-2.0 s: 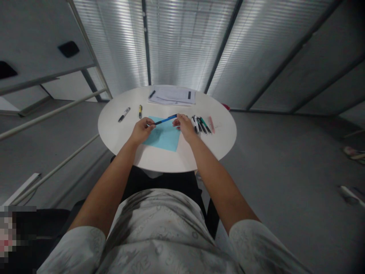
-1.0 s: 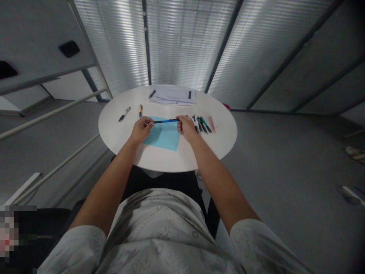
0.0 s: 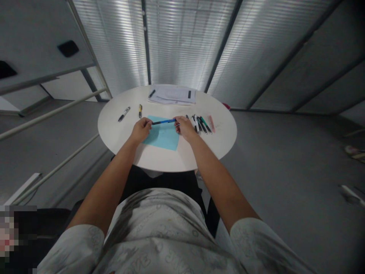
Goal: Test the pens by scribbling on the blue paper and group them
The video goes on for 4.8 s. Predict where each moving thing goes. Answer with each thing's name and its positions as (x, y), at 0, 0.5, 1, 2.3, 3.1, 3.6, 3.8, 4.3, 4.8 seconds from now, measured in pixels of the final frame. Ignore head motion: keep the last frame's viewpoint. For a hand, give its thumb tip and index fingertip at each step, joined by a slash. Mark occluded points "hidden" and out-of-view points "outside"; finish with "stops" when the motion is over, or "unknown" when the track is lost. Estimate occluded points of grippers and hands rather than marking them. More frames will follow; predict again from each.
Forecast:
left hand: (152, 123)/(151, 124) (152, 124)/(151, 124) (153, 124)/(152, 125) (152, 122)/(151, 125) (152, 121)/(150, 124) (152, 122)/(151, 125) (151, 121)/(149, 124) (151, 130)/(152, 129) (149, 129)/(150, 127)

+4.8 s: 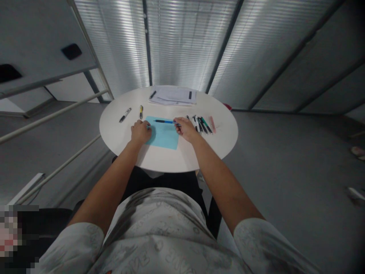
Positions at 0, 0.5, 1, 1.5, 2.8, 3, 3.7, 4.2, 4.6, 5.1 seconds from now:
blue pen barrel with black grip: (168, 122) (167, 124) (171, 122) (183, 118) (182, 127) (182, 128) (175, 134) (176, 129) (174, 133) (178, 121)
thin ink refill: hidden hidden (157, 124) (162, 122) (159, 120) (162, 120) (164, 124) (169, 122) (168, 126) (167, 127)
small metal pen tip cone: (149, 127) (151, 129) (152, 130) stops
right hand: (174, 119)/(175, 121) (174, 120)/(173, 122) (179, 110)/(179, 118) (195, 103)/(192, 115) unknown

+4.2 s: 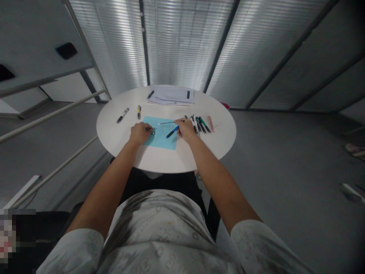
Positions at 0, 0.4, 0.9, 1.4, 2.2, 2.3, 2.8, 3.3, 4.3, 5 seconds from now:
blue pen barrel with black grip: (175, 130) (172, 133) (176, 122) (181, 113) (176, 120) (176, 121) (175, 125) (175, 125) (171, 122) (169, 126)
left hand: (152, 130)/(151, 131) (150, 130)/(151, 129) (148, 130)/(151, 128) (147, 129)/(150, 128) (147, 130)/(151, 129) (147, 130)/(151, 129) (147, 130)/(150, 129) (137, 120)/(138, 119) stops
right hand: (174, 121)/(177, 122) (172, 127)/(172, 127) (179, 113)/(182, 118) (180, 116)/(187, 115) (176, 122)/(173, 120) (175, 123)/(173, 121) (176, 126)/(174, 124) (179, 124)/(176, 123) (171, 124)/(170, 118) (168, 127)/(169, 128)

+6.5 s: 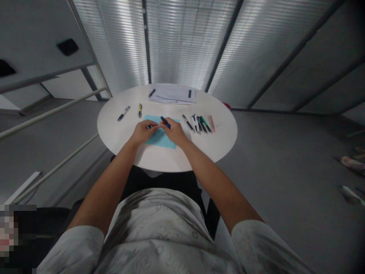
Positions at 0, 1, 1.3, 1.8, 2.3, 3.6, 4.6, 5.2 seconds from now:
blue pen barrel with black grip: (167, 123) (163, 127) (164, 126) (174, 118) (169, 126) (166, 126) hidden hidden
thin ink refill: (166, 126) (166, 126) (166, 126) (166, 126) (164, 125) (159, 123) (156, 121) (168, 117)
left hand: (158, 127)/(157, 127) (157, 125)/(156, 125) (158, 126)/(159, 125) (154, 126)/(156, 124) (154, 127)/(156, 126) (154, 119)/(155, 123) (148, 113)/(149, 119) (155, 127)/(157, 124)
right hand: (160, 124)/(159, 124) (159, 128)/(156, 127) (159, 126)/(158, 126) (171, 119)/(170, 115) (168, 126)/(169, 127) (161, 124)/(162, 125) (162, 125)/(159, 125) (168, 117)/(165, 118)

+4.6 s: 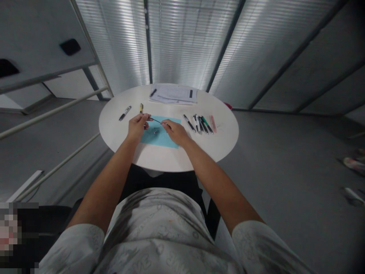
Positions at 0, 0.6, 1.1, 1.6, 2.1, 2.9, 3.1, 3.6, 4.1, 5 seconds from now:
thin ink refill: (157, 121) (169, 117) (170, 116) (168, 122) (167, 124) (166, 125) (166, 125) (164, 126) (164, 125) hidden
left hand: (149, 113)/(150, 118) (156, 127)/(158, 124) (157, 129)/(158, 130) (153, 126)/(156, 126) (156, 131)/(157, 131) (155, 124)/(154, 125) (155, 125)/(155, 124) (156, 124)/(156, 124) (156, 123)/(156, 123) (160, 128)/(159, 131)
right hand: (163, 124)/(160, 125) (169, 117)/(166, 118) (170, 116)/(167, 119) (165, 122)/(164, 124) (164, 124)/(164, 126) (162, 126)/(162, 127) (163, 126)/(160, 123) (162, 127)/(157, 124) (163, 126)/(158, 123) (162, 131)/(162, 129)

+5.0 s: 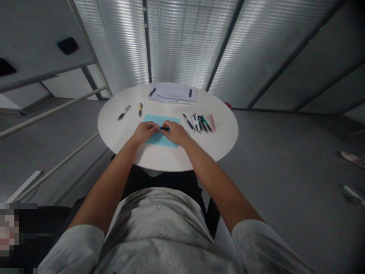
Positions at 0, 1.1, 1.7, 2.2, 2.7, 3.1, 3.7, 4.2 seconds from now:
left hand: (159, 127)/(158, 131) (160, 128)/(158, 129) (151, 129)/(149, 127) (149, 126)/(147, 125) (146, 117)/(148, 126) (141, 127)/(142, 122) (149, 126)/(149, 124) (153, 124)/(153, 121)

